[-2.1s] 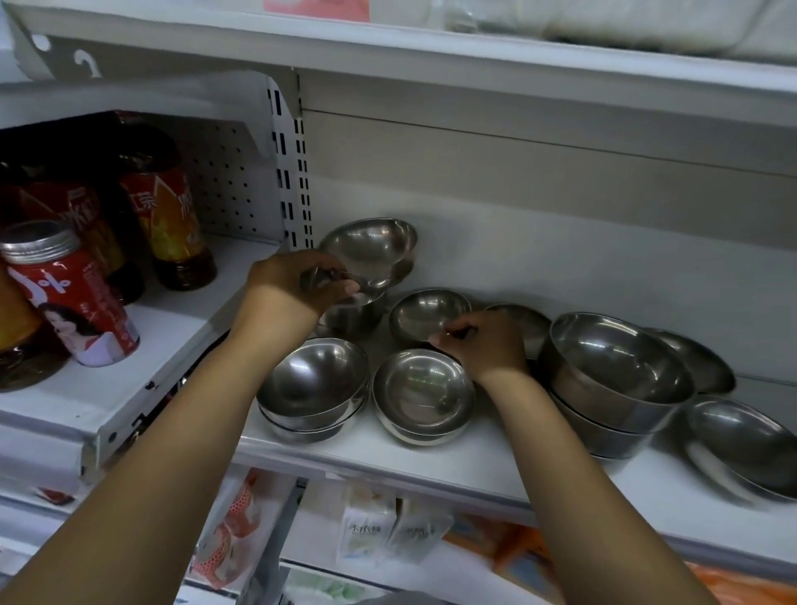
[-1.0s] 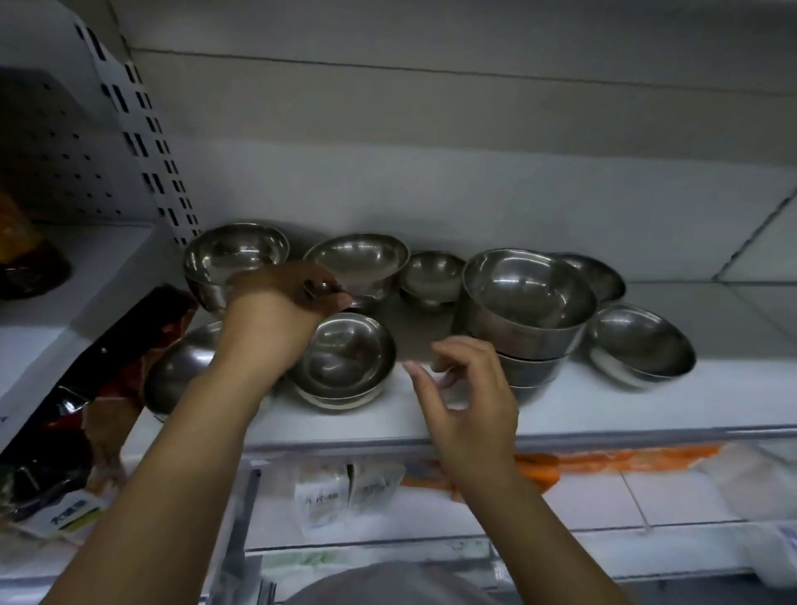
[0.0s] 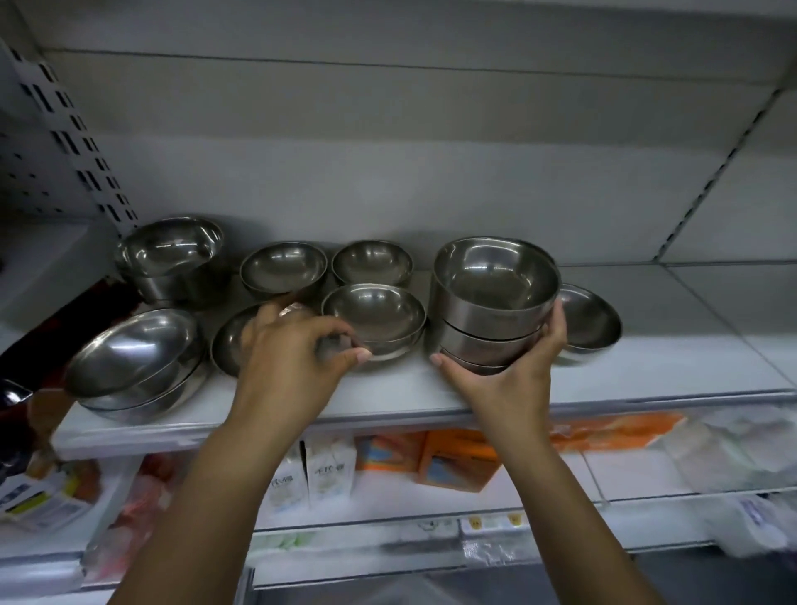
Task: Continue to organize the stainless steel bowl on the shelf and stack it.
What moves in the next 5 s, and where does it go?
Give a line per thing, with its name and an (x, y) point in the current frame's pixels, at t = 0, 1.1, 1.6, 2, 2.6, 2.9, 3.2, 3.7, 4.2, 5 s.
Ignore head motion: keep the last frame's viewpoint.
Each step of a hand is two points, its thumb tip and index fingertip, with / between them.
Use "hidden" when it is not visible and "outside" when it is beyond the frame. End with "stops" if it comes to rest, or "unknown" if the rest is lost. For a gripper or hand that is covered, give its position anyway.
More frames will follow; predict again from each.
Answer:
shallow steel bowl: (374, 319) (378, 344) stops
deep steel bowl: (172, 256) (172, 256) (172, 256) (162, 256) (171, 241) (241, 247) (331, 239) (512, 222) (515, 249) (515, 257)
left hand: (371, 353)/(358, 344) (304, 321)/(284, 317) (161, 263)/(151, 259) (172, 287)/(172, 274) (137, 259)/(131, 254) (183, 298)/(175, 200) (266, 313)/(243, 181) (452, 199)/(445, 191) (467, 256)/(461, 216) (464, 288)/(448, 240)
right hand: (433, 362)/(554, 294) (406, 351)/(522, 308) (239, 300)/(290, 278) (221, 311)/(250, 306) (190, 256)/(261, 226) (245, 309)/(307, 213) (344, 339)/(400, 205) (567, 193)/(548, 228) (557, 255)/(548, 232) (540, 294)/(554, 229)

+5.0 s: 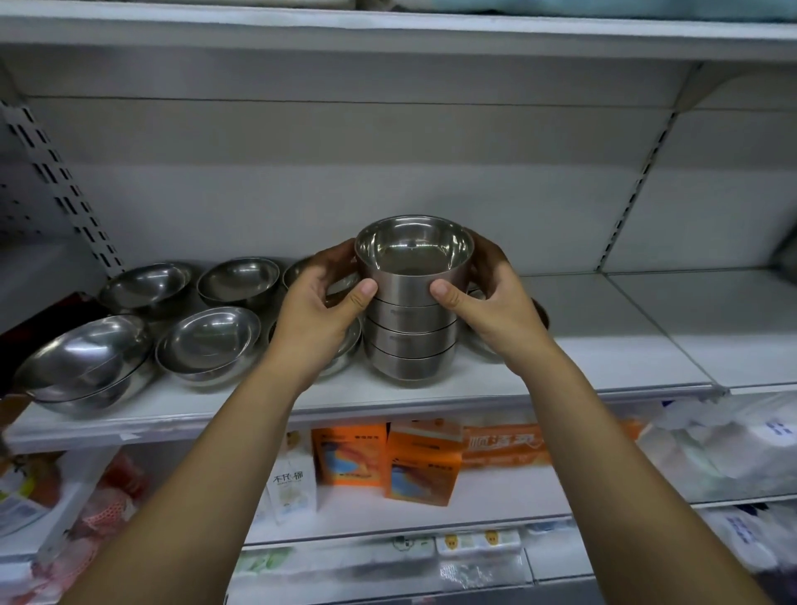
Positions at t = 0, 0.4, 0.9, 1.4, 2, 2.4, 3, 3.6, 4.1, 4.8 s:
stack of three deep steel bowls: (411, 339) (411, 339) (409, 340) (409, 343) (415, 332) (469, 338) (787, 435) outside outside outside
deep steel bowl: (415, 257) (414, 259) (414, 258) (412, 258) (418, 242) (488, 240) outside outside outside outside
left hand: (371, 285)/(359, 244) (373, 297)/(358, 275) (385, 329)/(358, 298) (407, 311)/(363, 271) (399, 288)/(375, 247) (460, 282)/(456, 225) outside/(757, 292) outside outside outside
right hand: (431, 287)/(454, 233) (436, 290)/(453, 255) (437, 305)/(447, 277) (431, 316)/(457, 297) (436, 302)/(470, 291) (521, 308)/(532, 299) outside outside outside outside

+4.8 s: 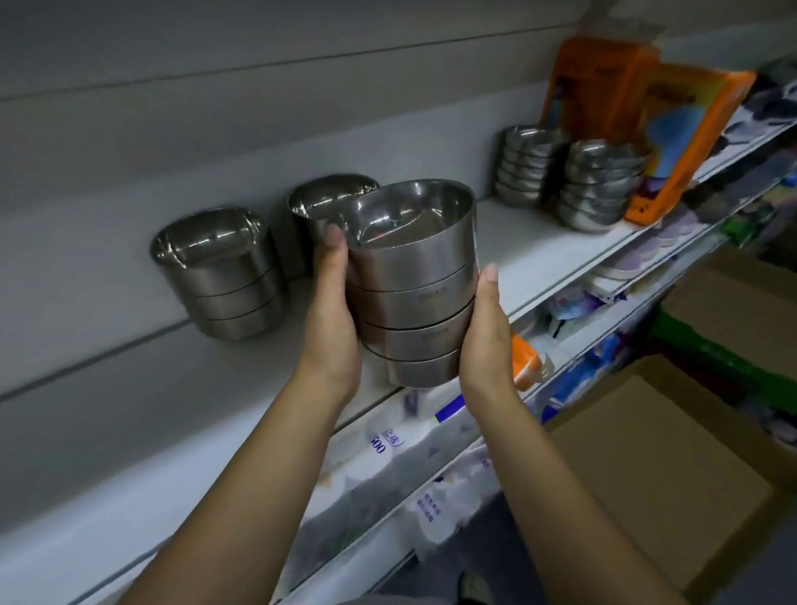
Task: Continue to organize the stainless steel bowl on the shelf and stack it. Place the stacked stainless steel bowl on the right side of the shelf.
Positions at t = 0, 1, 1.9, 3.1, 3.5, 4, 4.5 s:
stack of three deep steel bowls: (415, 334) (465, 249) (433, 213) (422, 218) (426, 219) (426, 219) hidden
deep steel bowl: (406, 232) (446, 181) (420, 154) (412, 155) (419, 156) (419, 156) hidden
left hand: (343, 223)/(371, 214) (446, 185)/(398, 180) (448, 201)/(380, 183) (417, 244)/(387, 248) (410, 282)/(386, 279) (227, 469)/(192, 449) outside
right hand: (484, 268)/(439, 272) (488, 207)/(453, 237) (461, 176)/(431, 192) (454, 192)/(434, 205) (438, 244)/(440, 243) (333, 417)/(357, 358) outside

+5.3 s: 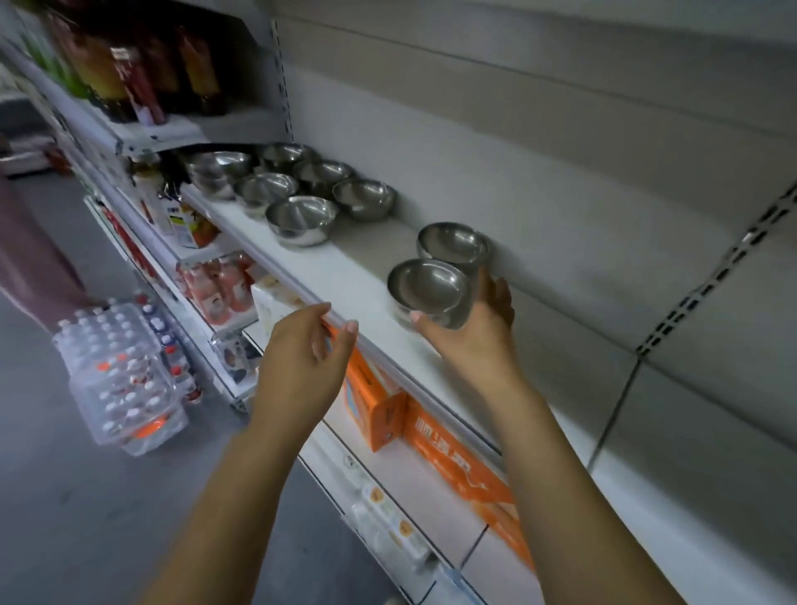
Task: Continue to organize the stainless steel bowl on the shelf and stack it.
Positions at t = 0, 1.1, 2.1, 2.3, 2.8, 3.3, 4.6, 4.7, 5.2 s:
shallow steel bowl: (301, 220) (301, 220) (301, 220) (301, 220) (301, 220) (304, 219) (352, 223) (354, 227) (366, 230)
shallow steel bowl: (428, 292) (486, 257) (379, 255) (383, 258) (368, 248) (352, 236) (334, 244) (331, 242) (346, 251)
small shallow steel bowl: (453, 247) (443, 237) (353, 280) (353, 281) (341, 270) (327, 259) (320, 252) (318, 250) (333, 259)
left hand: (352, 321)/(330, 303) (423, 238)/(425, 247) (351, 236)/(358, 261) (350, 236)/(355, 263) (296, 201)/(293, 202) (292, 238)/(280, 195) (314, 227)/(320, 194) (321, 232)/(323, 199) (331, 238)/(335, 201)
right hand: (410, 314)/(475, 263) (446, 261)/(541, 239) (340, 270)/(423, 225) (341, 277)/(426, 234) (322, 264)/(406, 231) (307, 251)/(386, 222) (310, 246)/(405, 205) (311, 241)/(398, 202) (348, 244)/(394, 216)

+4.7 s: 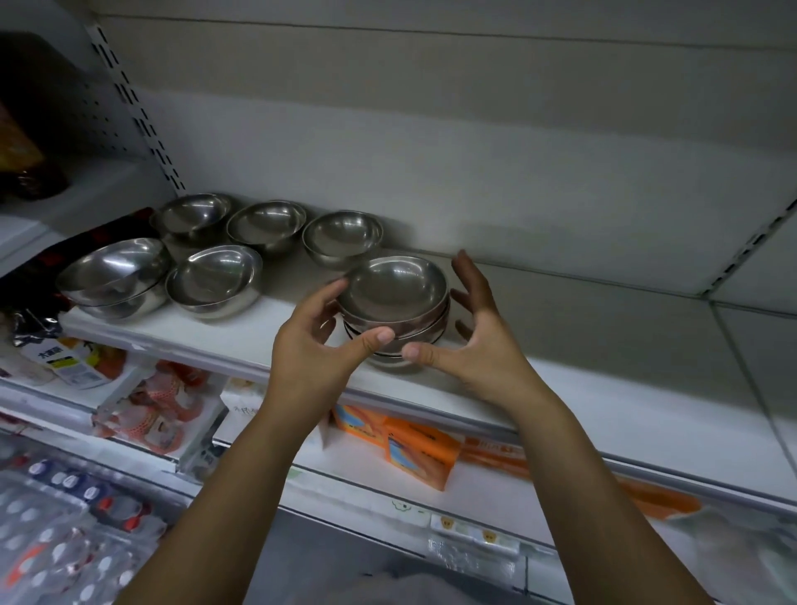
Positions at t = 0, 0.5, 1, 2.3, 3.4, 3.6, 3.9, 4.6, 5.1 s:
shallow steel bowl: (394, 294) (402, 291) (409, 272) (396, 269) (390, 291) (391, 288) (397, 285) (328, 283) (327, 283)
shallow steel bowl: (397, 334) (404, 331) (402, 311) (377, 301) (378, 308) (380, 307) (389, 302) (327, 297) (326, 299)
small shallow steel bowl: (396, 355) (404, 352) (399, 329) (365, 315) (371, 322) (373, 320) (379, 320) (323, 313) (320, 314)
shallow steel bowl: (342, 237) (342, 237) (342, 237) (340, 235) (404, 257) (405, 251) (410, 256) (326, 248) (324, 248)
shallow steel bowl: (214, 281) (214, 281) (214, 281) (214, 281) (214, 281) (214, 281) (214, 281) (214, 281) (223, 259)
left hand: (394, 332)/(348, 279) (396, 329)/(361, 274) (392, 304)/(374, 255) (341, 258)/(339, 258) (373, 270)/(377, 263) (372, 274)/(377, 267) (350, 255)/(345, 232) (236, 298)/(221, 295) (215, 283)/(213, 284)
right hand: (400, 355)/(457, 249) (414, 326)/(444, 264) (410, 311)/(466, 254) (352, 308)/(448, 257) (411, 266)/(459, 239) (409, 270)/(458, 238) (369, 313)/(457, 240) (305, 310)/(357, 220) (305, 309)/(348, 225)

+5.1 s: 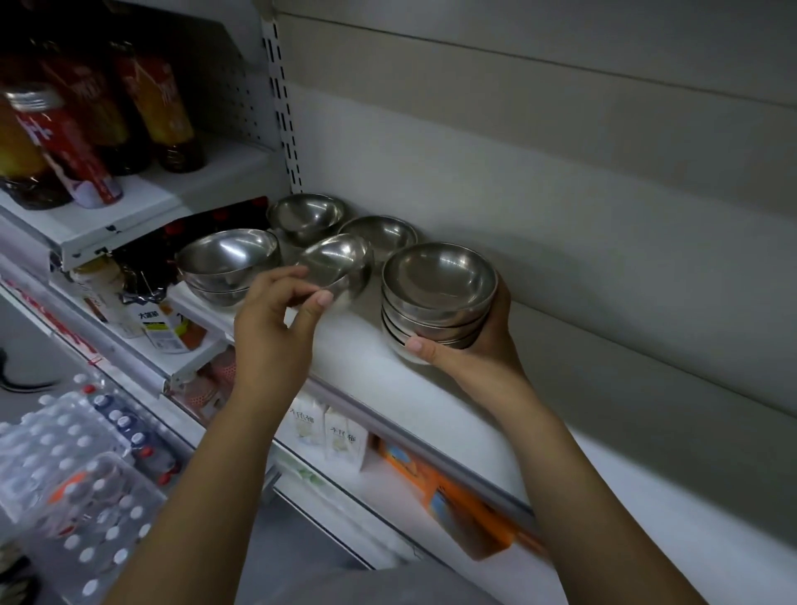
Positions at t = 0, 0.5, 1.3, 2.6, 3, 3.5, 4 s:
shallow steel bowl: (436, 324) (430, 315) (420, 321) (608, 499) outside hidden hidden
shallow steel bowl: (432, 342) (428, 335) (415, 337) (589, 512) outside hidden hidden
small shallow steel bowl: (422, 357) (424, 355) (410, 350) (575, 520) outside hidden hidden
shallow steel bowl: (440, 284) (432, 293) (424, 305) (627, 483) outside hidden hidden
shallow steel bowl: (334, 271) (434, 244) (444, 269) (690, 435) outside hidden hidden
left hand: (326, 298)/(325, 300) (419, 274)/(418, 264) (427, 302)/(407, 239) (625, 385)/(647, 380) unknown
right hand: (410, 349)/(474, 267) (469, 272)/(507, 234) (492, 260)/(491, 246) outside/(724, 449) unknown

